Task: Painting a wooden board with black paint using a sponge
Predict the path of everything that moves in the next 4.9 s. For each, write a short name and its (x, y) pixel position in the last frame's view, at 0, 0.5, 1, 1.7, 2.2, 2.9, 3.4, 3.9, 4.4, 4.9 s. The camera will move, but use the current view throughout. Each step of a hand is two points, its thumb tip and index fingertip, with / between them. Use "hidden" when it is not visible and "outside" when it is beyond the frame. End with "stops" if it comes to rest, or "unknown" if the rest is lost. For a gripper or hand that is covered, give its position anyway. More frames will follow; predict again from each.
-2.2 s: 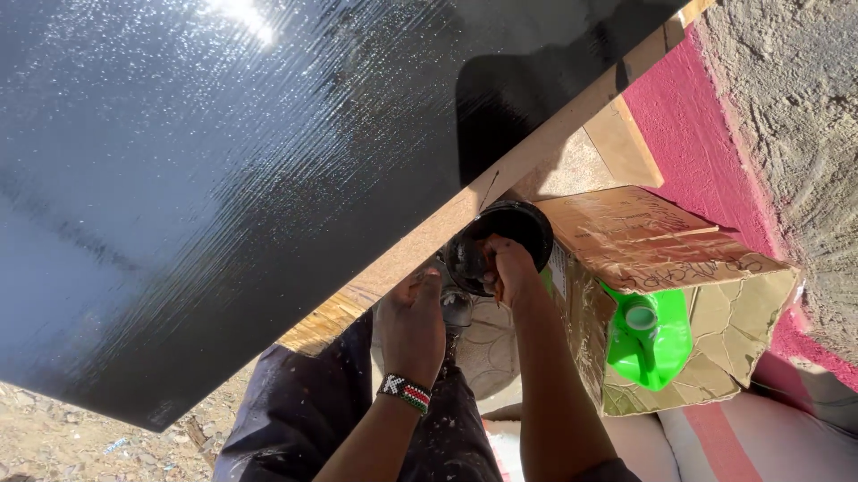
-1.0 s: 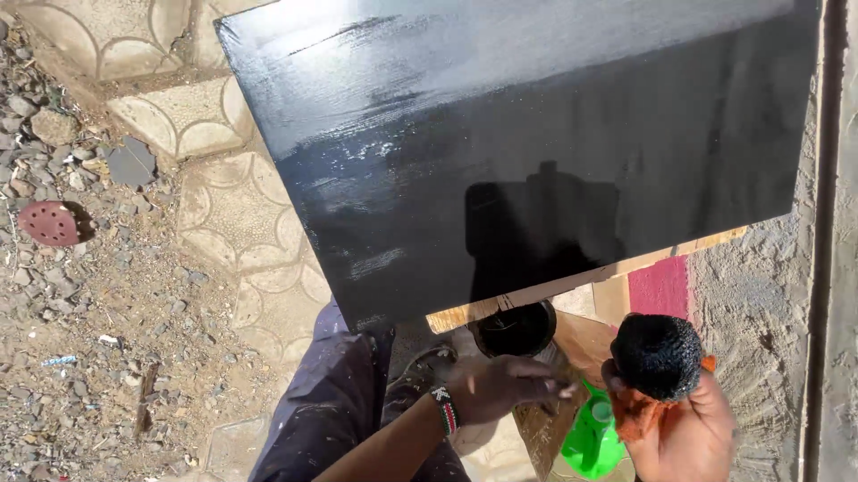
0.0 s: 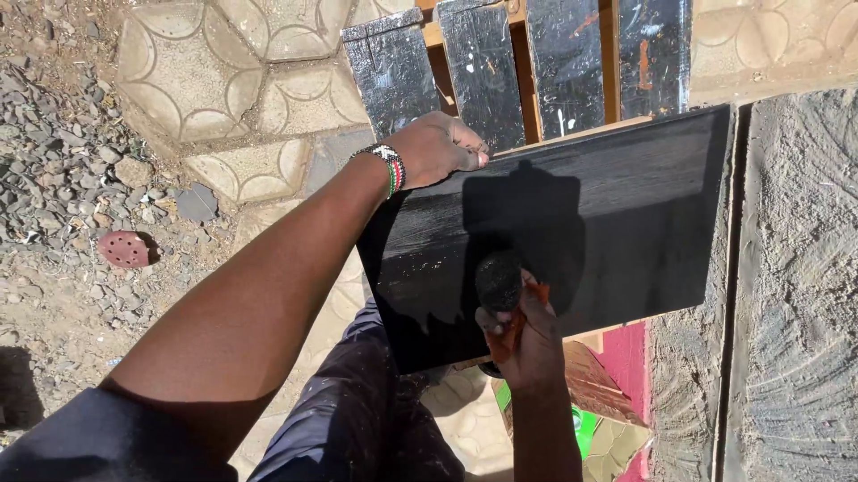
black painted wooden board: (543, 234) (556, 220) (561, 226) (561, 230) (561, 234) (549, 240) (550, 233) (544, 231) (555, 234) (545, 231)
orange sponge pad with black paint: (504, 288) (460, 280) (460, 264) (415, 271) (467, 259) (310, 299) (487, 256) (632, 209) (396, 263) (346, 265)
left hand: (479, 156)/(487, 151) (455, 160)/(453, 168) (467, 154)/(456, 172) (469, 154)/(442, 172) (467, 152)/(440, 173) (458, 155)/(430, 168) (456, 151)/(426, 166) (456, 147)/(432, 168) (458, 152)/(437, 171) (448, 157)/(415, 166)
right hand: (521, 284)/(517, 271) (458, 280)/(467, 268) (447, 269)/(449, 258) (421, 263)/(436, 275) (453, 263)/(465, 273) (312, 300)/(315, 292) (474, 254)/(486, 253) (611, 217)/(620, 209) (410, 270)/(411, 257) (359, 260)/(369, 261)

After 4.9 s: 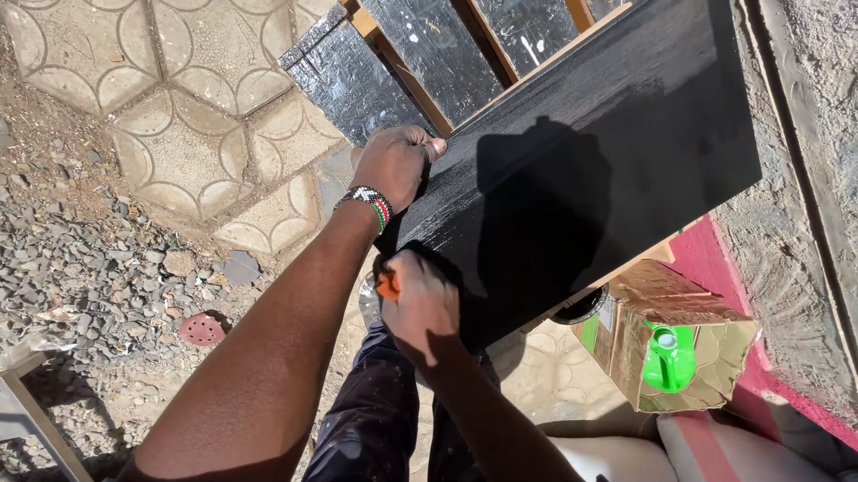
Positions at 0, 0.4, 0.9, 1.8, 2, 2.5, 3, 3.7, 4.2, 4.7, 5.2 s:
black painted wooden board: (570, 167) (446, 233) (446, 233) (446, 233) (446, 233) (446, 233) (546, 175) (549, 189) (563, 177) (560, 173) (539, 193)
orange sponge pad with black paint: (387, 281) (451, 352) (580, 311) (553, 298) (560, 297) (627, 332) (628, 168) (654, 92) (610, 113) (569, 133) (743, 1)
left hand: (442, 139)/(414, 161) (396, 104)/(407, 142) (593, 366)/(595, 363) (559, 352)/(556, 351) (568, 355)/(565, 350) (589, 372)/(569, 393) (474, 118)/(475, 131) (517, 91)/(496, 92) (524, 87)/(504, 98) (517, 72)/(505, 88) (519, 56)/(492, 95)
right hand: (397, 271)/(407, 269) (444, 355)/(447, 337) (578, 307)/(579, 314) (564, 293)/(564, 294) (563, 295)/(565, 292) (637, 311)/(627, 309) (655, 166)/(643, 152) (634, 99)/(638, 95) (390, 289)/(387, 273) (564, 136)/(568, 130) (727, 1)/outside

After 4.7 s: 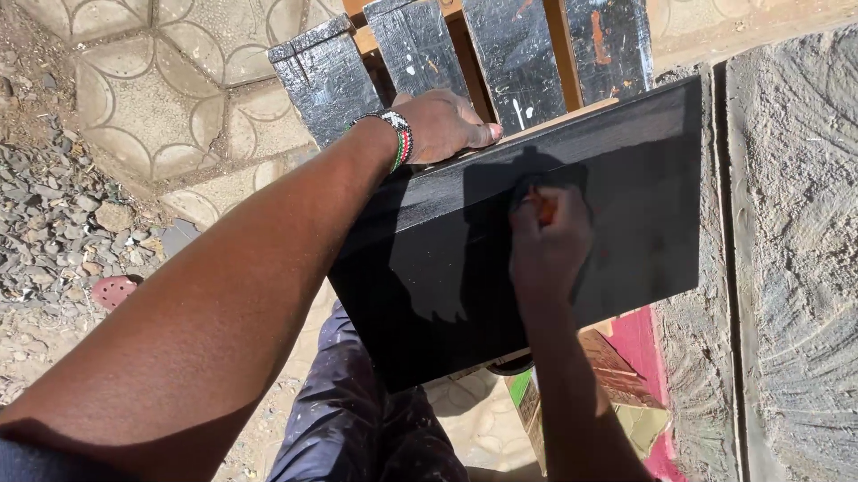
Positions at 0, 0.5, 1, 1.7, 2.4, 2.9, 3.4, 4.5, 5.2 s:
black painted wooden board: (523, 234) (498, 249) (488, 243) (514, 259) (514, 259) (514, 259) (514, 259) (514, 259) (543, 253)
orange sponge pad with black paint: (536, 202) (709, 131) (677, 120) (377, 240) (353, 278) (294, 280) (354, 233) (366, 262) (588, 376)
left hand: (500, 134)/(487, 143) (505, 120)/(474, 146) (495, 87)/(470, 160) (411, 60)/(418, 136) (239, 250)/(331, 243) (263, 278)/(331, 268) (263, 271)/(343, 250) (243, 259)/(277, 248) (459, 187)/(467, 178)
right hand: (532, 204)/(536, 199) (696, 126)/(697, 123) (657, 123)/(657, 140) (381, 237)/(383, 221) (365, 272)/(358, 273) (302, 280)/(294, 274) (347, 230)/(348, 215) (369, 245)/(379, 242) (578, 390)/(600, 365)

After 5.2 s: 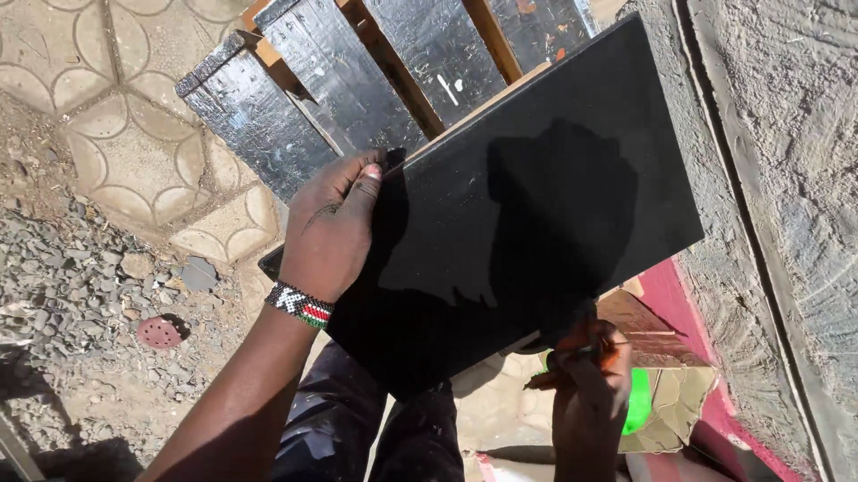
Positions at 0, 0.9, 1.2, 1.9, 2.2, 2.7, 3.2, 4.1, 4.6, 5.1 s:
black painted wooden board: (496, 221) (494, 223) (493, 216) (494, 209) (492, 211) (487, 205) (482, 212) (467, 195) (460, 200) (457, 222)
orange sponge pad with black paint: (579, 343) (573, 336) (575, 332) (570, 325) (566, 327) (573, 333) (573, 337) (526, 328) (514, 320) (537, 366)
left hand: (372, 171)/(387, 159) (409, 146)/(387, 173) (410, 127)/(393, 157) (403, 124)/(382, 150) (397, 128)/(381, 164) (338, 198)/(311, 214) (339, 184)/(321, 212) (346, 390)/(387, 380) (352, 410)/(396, 387) (338, 397)/(385, 380)
right hand: (567, 360)/(592, 329) (569, 330)/(559, 327) (575, 327)/(564, 317) (570, 324)/(562, 317) (569, 323)/(561, 312) (575, 329)/(563, 323) (572, 331)/(563, 326) (504, 325)/(527, 311) (504, 310)/(523, 323) (552, 359)/(519, 338)

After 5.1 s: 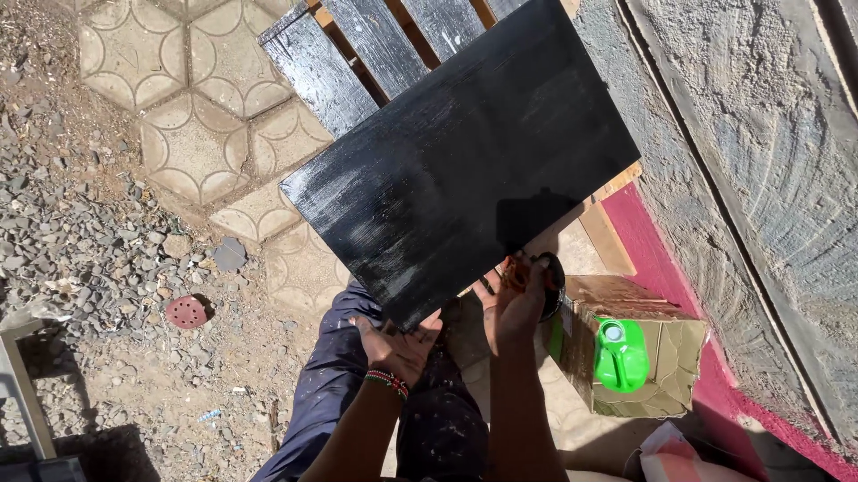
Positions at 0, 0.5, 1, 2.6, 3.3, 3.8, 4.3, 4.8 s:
black painted wooden board: (463, 167) (480, 166) (454, 171) outside outside outside outside outside
orange sponge pad with black paint: (532, 273) (526, 277) (513, 297) outside outside outside outside outside
left hand: (360, 316)/(401, 303) (375, 100)/(370, 107) (432, 36)/(409, 87) outside outside outside outside outside
right hand: (544, 261)/(516, 254) (537, 260)/(519, 255) (531, 295)/(511, 276) outside outside outside outside outside

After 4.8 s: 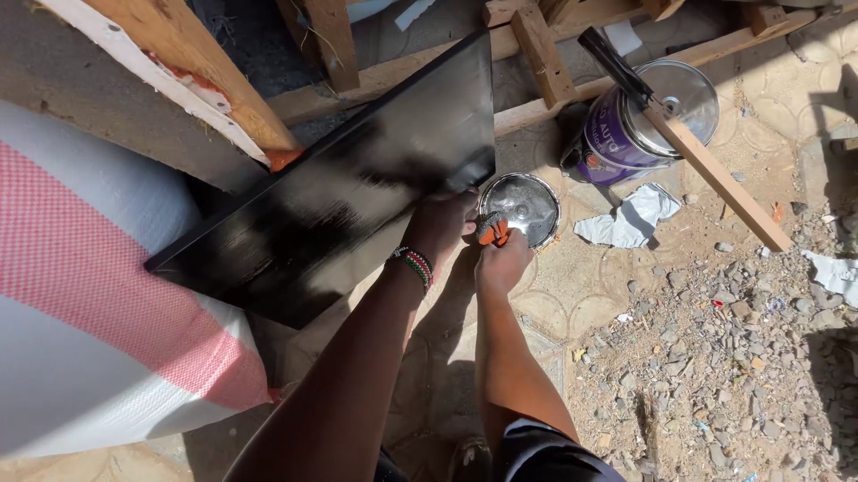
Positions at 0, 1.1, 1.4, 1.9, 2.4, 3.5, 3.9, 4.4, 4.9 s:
orange sponge pad with black paint: (493, 232) (423, 416) outside outside outside outside outside outside outside
round metal can lid: (520, 210) (394, 423) outside outside outside outside outside outside outside
left hand: (480, 195)/(481, 209) outside outside outside outside outside outside outside outside
right hand: (494, 244)/(500, 242) (401, 447)/(415, 444) outside outside outside outside outside outside outside

